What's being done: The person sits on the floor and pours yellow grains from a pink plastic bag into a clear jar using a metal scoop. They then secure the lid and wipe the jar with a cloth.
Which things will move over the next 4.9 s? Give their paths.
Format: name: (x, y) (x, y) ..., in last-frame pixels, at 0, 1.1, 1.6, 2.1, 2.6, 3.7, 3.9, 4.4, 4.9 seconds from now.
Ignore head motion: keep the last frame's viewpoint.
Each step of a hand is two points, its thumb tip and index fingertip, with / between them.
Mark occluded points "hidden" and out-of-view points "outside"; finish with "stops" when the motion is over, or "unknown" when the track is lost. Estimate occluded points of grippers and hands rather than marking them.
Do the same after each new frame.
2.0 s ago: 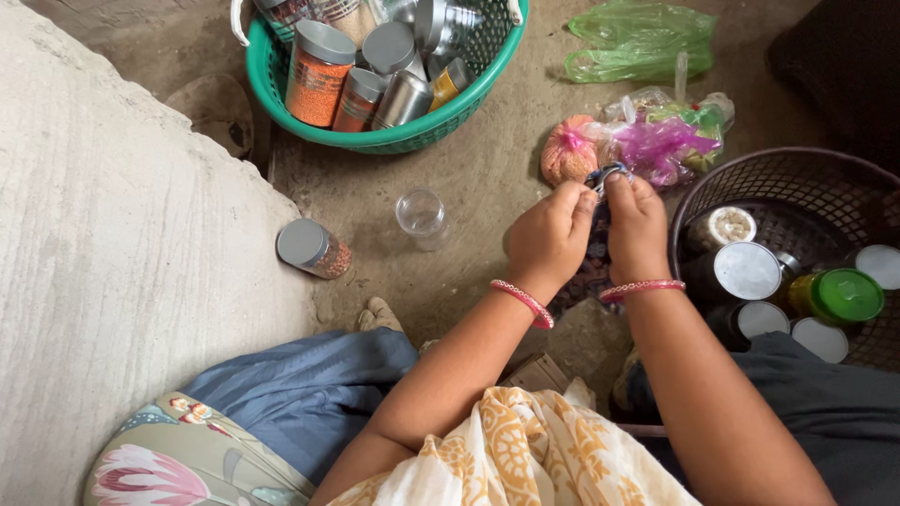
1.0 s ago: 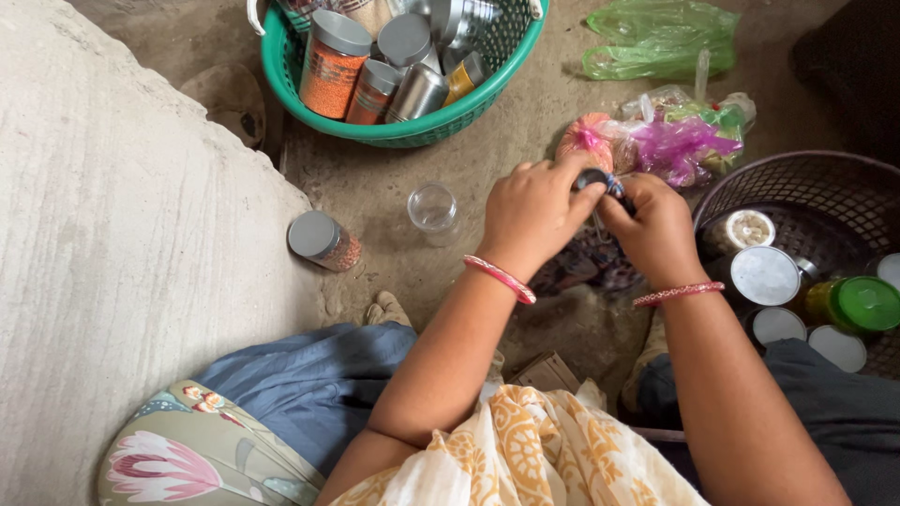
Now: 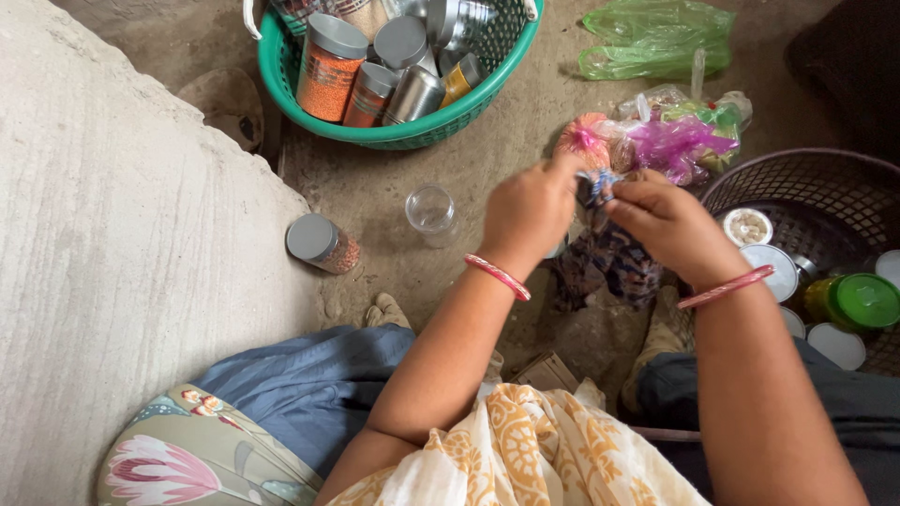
small metal scoop: (584, 183) (563, 181) (554, 145) (621, 184) hidden (546, 167) (561, 176) (544, 183) (578, 170)
dark patterned cloth: (605, 256) (586, 266) (581, 268) (620, 237) (602, 248) (583, 249) (590, 240) (569, 273) (582, 277)
left hand: (570, 177)/(576, 167) (551, 173)/(563, 163) (560, 163)/(570, 171) (603, 200)/(605, 200) (589, 197)/(588, 190) (525, 151)/(522, 151) (550, 169)/(549, 164) (536, 164)/(532, 162) (592, 184)/(564, 146)
right hand: (610, 211)/(608, 203) (573, 228)/(588, 219) (580, 227)/(586, 225) (649, 187)/(655, 177) (617, 177)/(613, 192) (599, 201)/(602, 213) (596, 207)/(610, 214) (545, 228)/(568, 234) (588, 216)/(599, 212)

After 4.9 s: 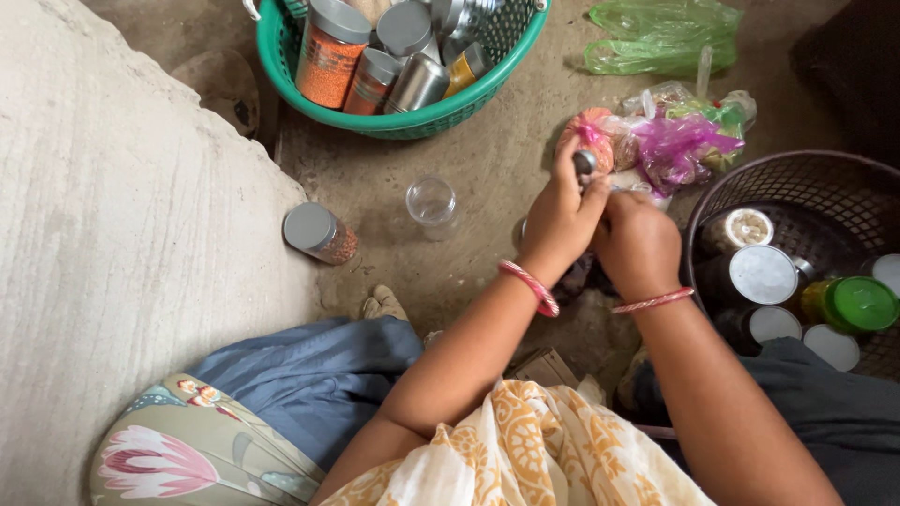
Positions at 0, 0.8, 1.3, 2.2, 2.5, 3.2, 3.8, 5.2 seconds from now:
small metal scoop: (584, 166) (596, 194) (642, 166) (549, 191) (543, 196) (584, 171) (589, 179) (597, 173)
dark patterned cloth: (584, 274) (604, 275) (607, 264) (558, 279) (552, 268) (586, 235) (586, 252) (584, 263)
left hand: (598, 180)/(571, 141) (607, 229)/(610, 212) (626, 192)/(631, 165) (558, 144)/(555, 156) (538, 144)/(541, 154) (564, 162)/(568, 178) (593, 183)/(581, 186) (573, 189)/(582, 182)
right hand: (592, 213)/(602, 210) (621, 175)/(615, 202) (635, 182)/(612, 173) (548, 229)/(551, 213) (546, 227)/(545, 232) (599, 208)/(604, 182) (605, 203)/(607, 192) (617, 204)/(620, 195)

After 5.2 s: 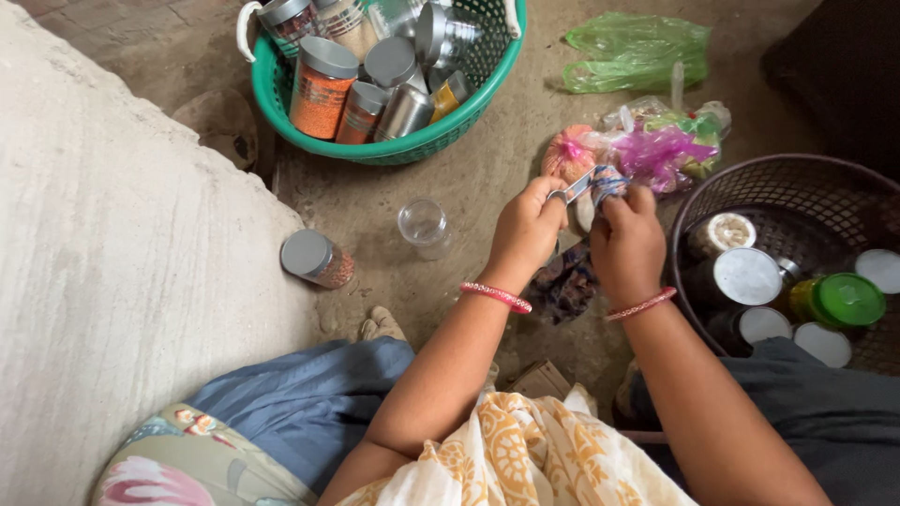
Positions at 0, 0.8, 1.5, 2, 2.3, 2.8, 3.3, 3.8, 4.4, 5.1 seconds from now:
small metal scoop: (577, 187) (562, 197) (569, 210) (575, 192) (570, 199) (566, 201) (576, 212) (551, 201) (557, 213) (496, 293)
dark patterned cloth: (570, 274) (568, 271) (570, 271) (569, 268) (567, 253) (562, 280) (576, 279) (547, 278) (560, 283) (581, 298)
left hand: (555, 204)/(564, 196) (549, 219)/(583, 183) (562, 219)/(570, 185) (554, 180)/(560, 204) (552, 180)/(563, 202) (545, 188)/(548, 210) (565, 191)/(571, 215) (528, 180)/(560, 188) (535, 195)/(562, 211) (502, 261)/(496, 251)
right hand: (597, 216)/(599, 208) (592, 218)/(590, 215) (589, 219)/(589, 214) (577, 221)/(576, 213) (579, 224)/(578, 215) (577, 232)/(575, 226) (593, 212)/(594, 203) (571, 236)/(569, 224) (585, 236)/(585, 228) (600, 264)/(622, 241)

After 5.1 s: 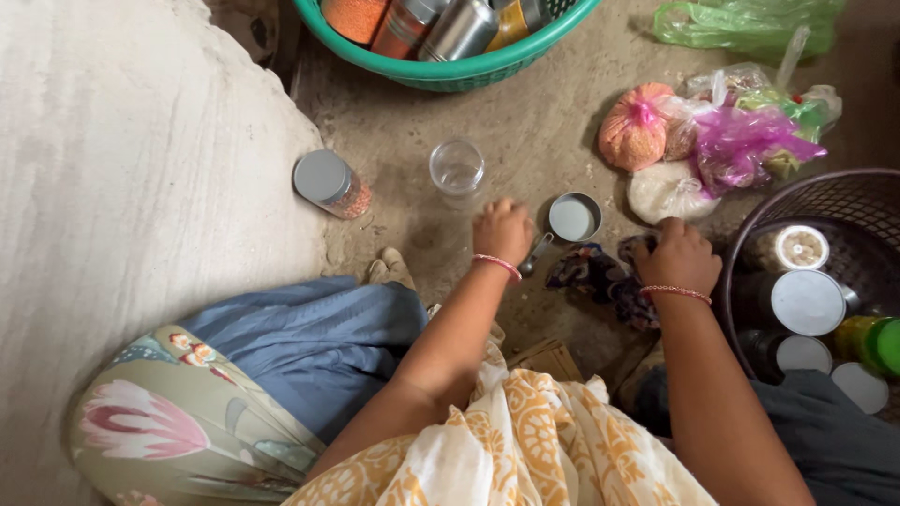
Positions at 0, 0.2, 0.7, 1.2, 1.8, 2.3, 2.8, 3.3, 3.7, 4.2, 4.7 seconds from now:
dark patterned cloth: (605, 278) (646, 322) stops
grey jar lid: (574, 216) (574, 216) (574, 216) (553, 217) (498, 230) (506, 214) stops
pink bag of yellow grains: (636, 128) (636, 128) (599, 121) (605, 133) (602, 139) (565, 242) (551, 272) (546, 268) (552, 267) (566, 265) (572, 261)
left hand: (528, 225)/(524, 213) (490, 200)/(477, 167) (450, 194)/(446, 169) (527, 224)/(536, 208) (501, 263)/(494, 247) (551, 223)/(552, 214) (537, 269)/(530, 260) (533, 266)/(537, 264) (562, 252)/(562, 245) (561, 266)/(562, 258) (567, 257)/(566, 251)
right hand: (636, 248)/(666, 227) (612, 236)/(628, 217) (596, 145)/(603, 111) (619, 174)/(618, 177) (599, 155)/(606, 154) (576, 226)/(579, 218) (589, 263)/(581, 252) (550, 280)/(548, 273) (571, 257)/(574, 250) (573, 273)/(579, 266) (586, 271)/(585, 263)

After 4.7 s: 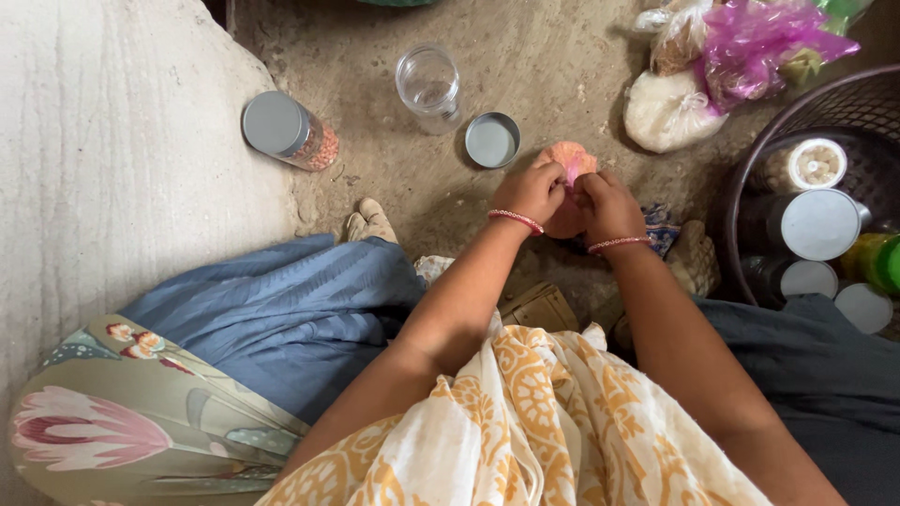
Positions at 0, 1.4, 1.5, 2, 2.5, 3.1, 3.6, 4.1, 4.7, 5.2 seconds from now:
left hand: (559, 187)/(556, 181) (555, 191)/(557, 188) (552, 185)/(552, 181) (562, 185)/(564, 184) (563, 192)/(559, 185) (565, 204)/(557, 184) (565, 217)/(553, 204) (546, 185)/(540, 178) (555, 194)/(547, 169) (536, 139)/(524, 137)
right hand: (579, 201)/(578, 191) (572, 199)/(576, 196) (579, 198)/(581, 195) (582, 196)/(581, 192) (576, 197)/(581, 193) (591, 203)/(595, 191) (596, 199)/(583, 179) (603, 177)/(602, 171) (583, 202)/(584, 173) (622, 157)/(635, 155)

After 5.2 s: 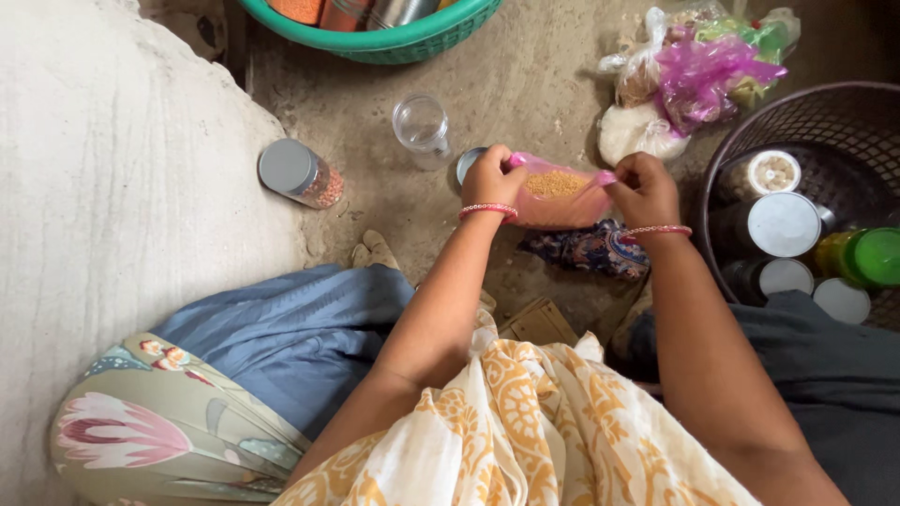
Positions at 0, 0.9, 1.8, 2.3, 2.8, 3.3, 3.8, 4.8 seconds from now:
pink bag of yellow grains: (557, 194) (577, 203) (580, 204) (567, 201) (567, 198) (565, 201) (569, 205) (598, 203)
left hand: (524, 167)/(513, 166) (539, 185)/(537, 190) (548, 200)/(541, 178) (544, 185)/(549, 190) (534, 178)/(539, 174) (538, 179)/(542, 178) (541, 179)/(541, 180) (593, 198)/(592, 193)
right hand: (604, 179)/(616, 176) (569, 231)/(567, 220) (588, 204)/(586, 191) (579, 193)/(563, 196) (590, 191)/(567, 181) (570, 187)/(564, 183) (609, 210)/(621, 208) (604, 174)/(610, 163)

